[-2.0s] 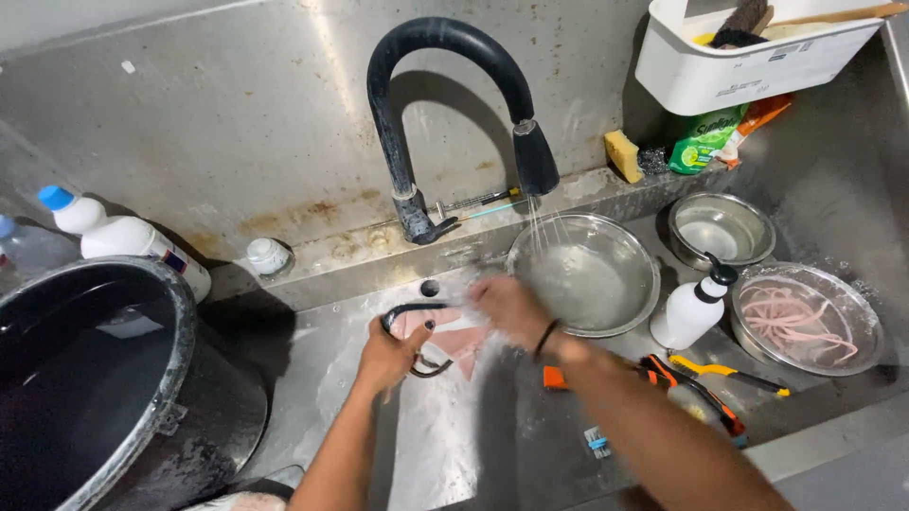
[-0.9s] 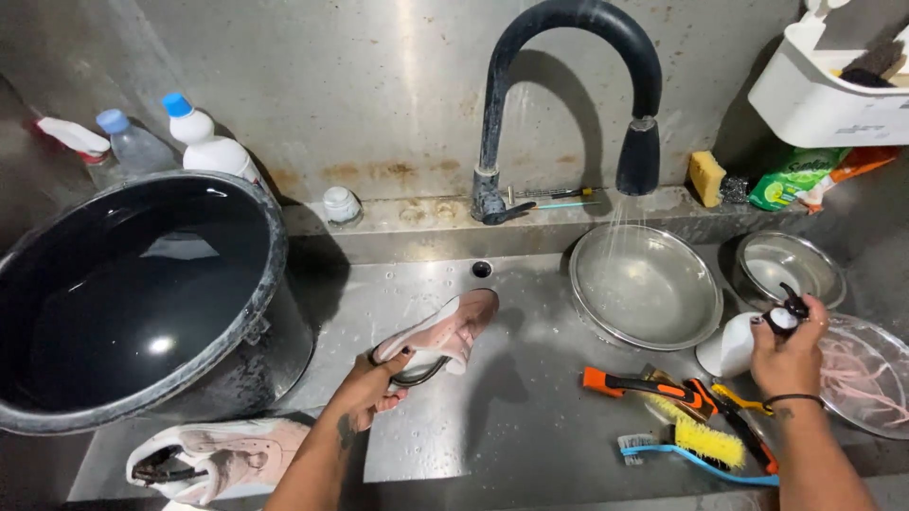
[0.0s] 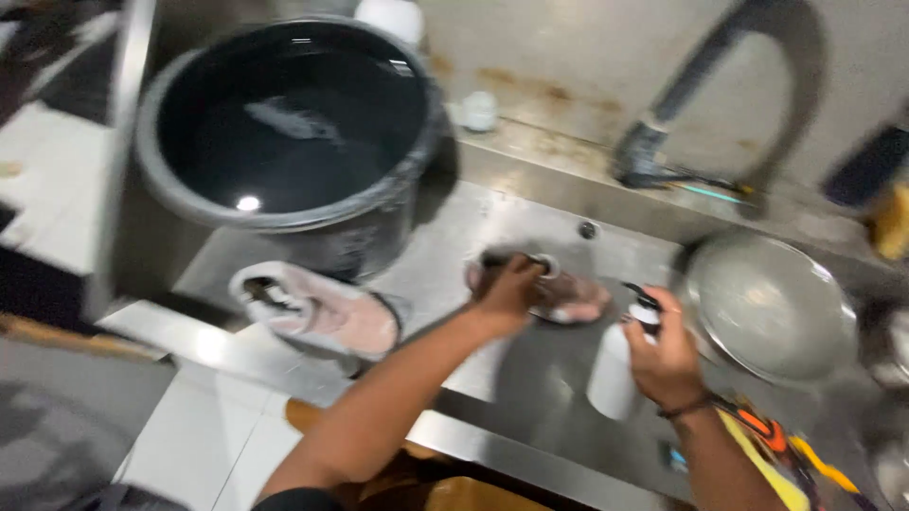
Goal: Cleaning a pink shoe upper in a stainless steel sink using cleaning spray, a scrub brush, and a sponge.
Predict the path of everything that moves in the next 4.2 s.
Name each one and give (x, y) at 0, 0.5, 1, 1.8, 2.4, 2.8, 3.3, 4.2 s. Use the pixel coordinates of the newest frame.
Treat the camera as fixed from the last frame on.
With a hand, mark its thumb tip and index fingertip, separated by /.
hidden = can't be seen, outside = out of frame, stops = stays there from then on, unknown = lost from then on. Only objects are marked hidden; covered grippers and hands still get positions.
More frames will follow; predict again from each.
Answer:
pink sneaker: (547, 291) (537, 294) (537, 297) (567, 267) (536, 296) (557, 307) (539, 294) (551, 287)
white pump spray bottle: (619, 362) (614, 375) (623, 393) (610, 392) (617, 379) (724, 385) (867, 410) (877, 417)
orange and black brush: (753, 423) (753, 423) (753, 423) (753, 423) (753, 423) (753, 423) (753, 423) (774, 473)
left hand: (539, 300)/(554, 274) (538, 277)/(544, 280) (506, 280)/(521, 258) (556, 266)/(566, 273) (552, 353)/(564, 325) (514, 331)/(543, 313) (509, 299)/(512, 303) (669, 427)/(661, 425)
right hand: (627, 314)/(642, 286) (612, 327)/(626, 296) (613, 339)/(619, 299) (617, 351)/(633, 316) (599, 302)/(596, 269) (774, 361)/(830, 315) outside (760, 489)/(756, 479)

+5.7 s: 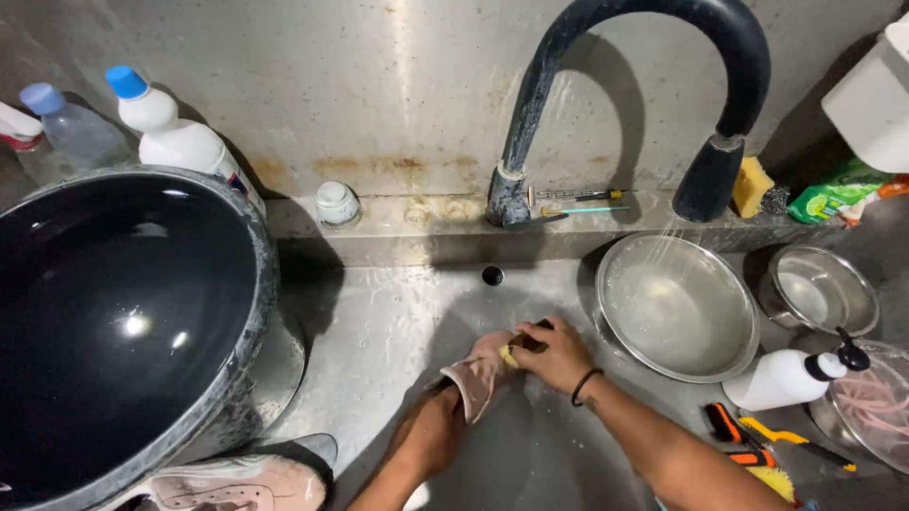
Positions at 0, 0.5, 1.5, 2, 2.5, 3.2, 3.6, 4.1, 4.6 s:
pink sneaker: (476, 380) (471, 374) (461, 379) (464, 393) (474, 381) (465, 386) (474, 372) (470, 403) (456, 424)
wooden scrub brush with yellow bristles: (523, 345) (507, 342) (453, 388) (480, 354) (535, 325) (487, 339) (517, 344) (595, 307) (496, 366)
left hand: (472, 396)/(475, 369) (464, 407)/(463, 373) (438, 405)/(458, 382) (455, 417)/(470, 394) (469, 402)/(468, 385) (467, 407)/(456, 387) (454, 402)/(461, 387) (469, 396)/(477, 378) (477, 410)/(468, 367)
right hand: (492, 365)/(497, 346) (488, 364)/(487, 344) (453, 388)/(453, 364) (481, 362)/(481, 336) (508, 343)/(512, 323) (489, 339)/(491, 320) (506, 361)/(507, 334) (578, 326)/(584, 306) (497, 394)/(488, 363)

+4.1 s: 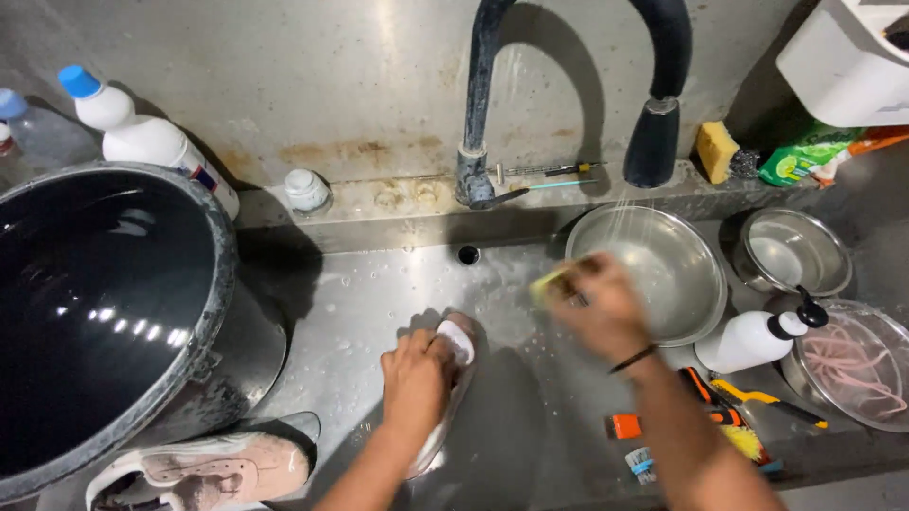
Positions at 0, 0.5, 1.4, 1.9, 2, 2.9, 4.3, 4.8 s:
pink sneaker: (446, 380) (434, 401) (443, 408) (451, 395) (454, 389) (434, 406) (398, 377) (401, 365)
wooden scrub brush with yellow bristles: (562, 282) (469, 344) (478, 422) (474, 420) (480, 418) (485, 328) (461, 373) (530, 281)
left hand: (444, 373)/(450, 356) (453, 387)/(445, 346) (464, 354)/(464, 334) (457, 319)/(439, 309) (456, 327)/(445, 316) (461, 423)/(457, 340) (422, 398)/(444, 393) (421, 386)/(435, 388)
right hand: (543, 300)/(550, 281) (469, 370)/(461, 341) (472, 441)/(460, 406) (476, 469)/(456, 405) (479, 463)/(457, 399) (486, 359)/(480, 329) (470, 395)/(461, 367) (528, 309)/(530, 272)

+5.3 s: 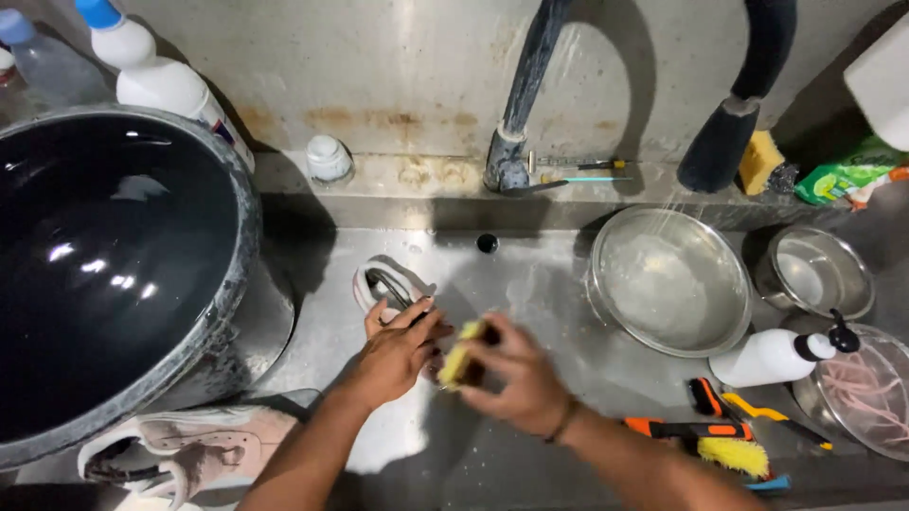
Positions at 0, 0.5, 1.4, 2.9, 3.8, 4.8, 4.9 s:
pink sneaker: (405, 319) (415, 326) (416, 331) (400, 310) (415, 326) (439, 331) (453, 332)
wooden scrub brush with yellow bristles: (466, 355) (491, 301) (524, 314) (441, 330) (657, 286) (656, 271) (670, 287)
left hand: (431, 352)/(441, 320) (426, 363)/(421, 299) (441, 363)/(449, 335) (411, 368)/(415, 298) (443, 366)/(447, 321) (481, 343)/(474, 339) (469, 337)/(479, 319)
right hand: (468, 384)/(468, 343) (464, 340)/(471, 309) (515, 330)/(521, 300) (440, 353)/(438, 323) (626, 296)/(644, 270) (627, 290)/(639, 274) (646, 289)/(665, 269)

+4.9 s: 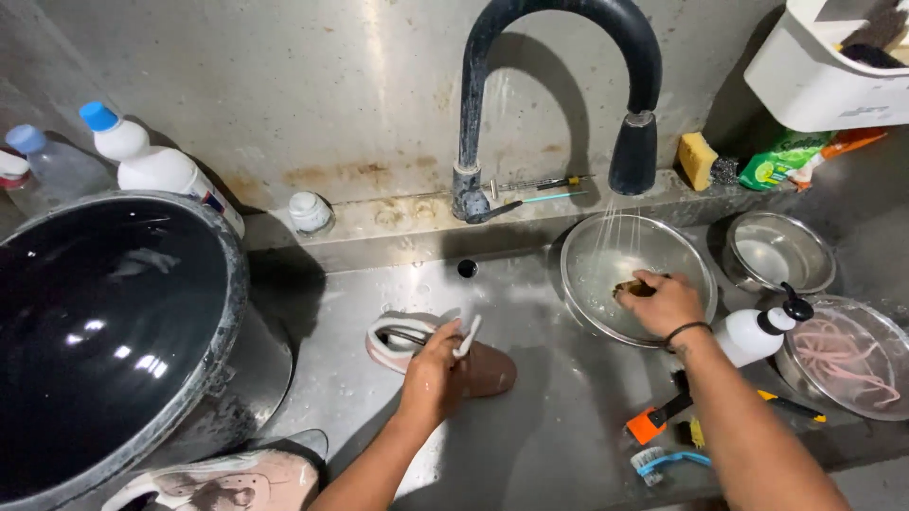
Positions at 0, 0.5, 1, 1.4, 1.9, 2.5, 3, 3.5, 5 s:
pink sneaker: (440, 358) (424, 351) (447, 356) (448, 364) (436, 345) (444, 346) (443, 366) (446, 367) (473, 378)
wooden scrub brush with yellow bristles: (636, 288) (458, 318) (494, 297) (576, 274) (464, 336) (503, 327) (536, 312) (498, 304) (499, 317)
left hand: (456, 361)/(463, 342) (436, 341)/(442, 332) (439, 351)/(445, 332) (447, 347)/(443, 324) (422, 348)/(424, 355) (423, 342)/(430, 347) (415, 388)/(425, 386) (428, 397)/(438, 375) (448, 367)/(456, 354)
right hand: (614, 292)/(631, 272) (459, 334)/(458, 304) (476, 325)/(482, 304) (556, 289)/(574, 261) (451, 363)/(454, 337) (484, 340)/(492, 318) (530, 323)/(534, 304) (468, 328)/(476, 309) (473, 350)/(479, 318)

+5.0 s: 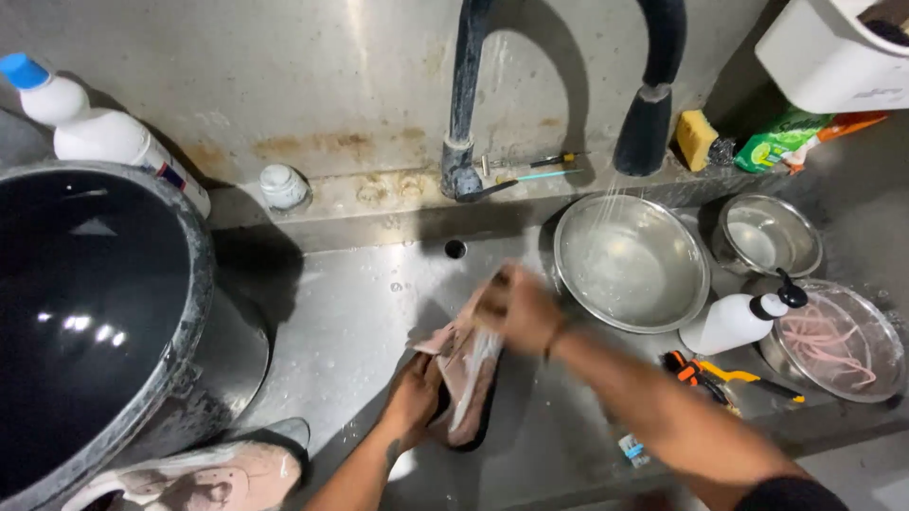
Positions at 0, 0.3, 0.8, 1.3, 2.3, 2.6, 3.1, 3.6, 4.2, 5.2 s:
pink sneaker: (463, 363) (468, 363) (459, 361) (463, 371) (454, 350) (454, 348) (460, 350) (455, 350) (464, 344) (459, 336)
wooden scrub brush with yellow bristles: (491, 301) (489, 291) (472, 327) (469, 328) (614, 260) (478, 331) (481, 277) (464, 307) (473, 271) (472, 271)
left hand: (437, 353)/(445, 338) (442, 357)/(450, 342) (436, 356)/(443, 340) (432, 357)/(443, 346) (426, 351)/(439, 345) (433, 345)/(446, 331) (444, 345)/(441, 335) (448, 336)/(444, 326) (437, 347)/(447, 325) (427, 350)/(441, 358)
right hand: (464, 336)/(470, 302) (452, 337)/(473, 303) (468, 351)/(473, 326) (461, 339)/(442, 327) (585, 283)/(590, 259) (486, 334)/(475, 316) (469, 289)/(468, 263) (442, 345)/(446, 293) (447, 305)/(450, 284) (454, 306)/(467, 267)

